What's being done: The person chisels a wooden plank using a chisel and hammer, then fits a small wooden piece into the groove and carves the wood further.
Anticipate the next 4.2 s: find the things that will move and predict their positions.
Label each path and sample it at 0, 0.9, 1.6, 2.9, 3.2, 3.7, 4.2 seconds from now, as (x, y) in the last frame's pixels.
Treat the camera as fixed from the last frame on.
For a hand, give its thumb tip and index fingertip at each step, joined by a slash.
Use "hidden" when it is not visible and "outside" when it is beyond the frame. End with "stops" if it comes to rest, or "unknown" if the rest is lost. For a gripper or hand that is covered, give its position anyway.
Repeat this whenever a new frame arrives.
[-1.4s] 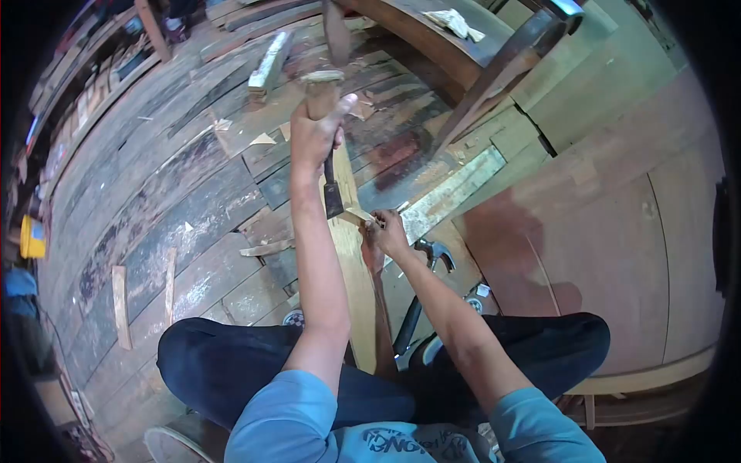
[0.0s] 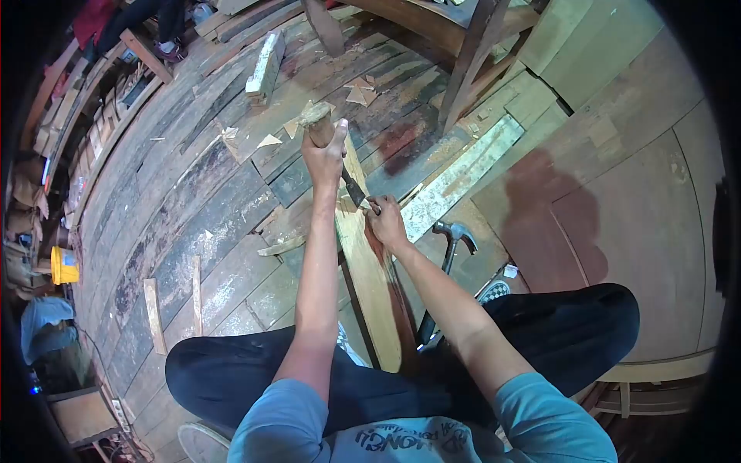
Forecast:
left hand: (344, 122)/(333, 127) (336, 123)/(324, 125) (333, 122)/(316, 119) (320, 122)/(306, 126) (319, 124)/(305, 126) (327, 130)/(317, 132) (331, 131)/(324, 132)
right hand: (367, 210)/(370, 199) (368, 212)/(370, 201) (365, 203)/(366, 194) (364, 202)/(366, 192) (366, 200)/(366, 190) (365, 201)/(364, 189) (443, 248)/(459, 246)

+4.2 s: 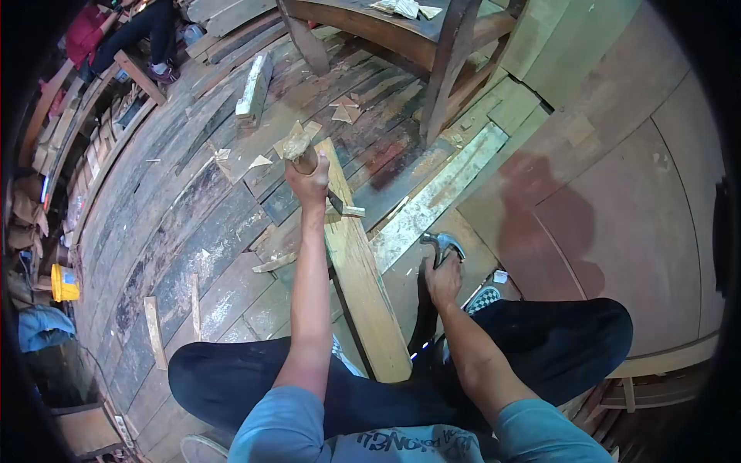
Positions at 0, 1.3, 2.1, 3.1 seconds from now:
black-handled claw hammer: (438, 275) (392, 145) (379, 154) (404, 149)
left hand: (315, 151)/(308, 153) (343, 152)/(324, 142) (330, 149)/(315, 141) (340, 156)/(324, 148)
right hand: (430, 258)/(447, 256) (398, 191)/(418, 198) (396, 183)/(411, 188) (416, 175)/(438, 183)

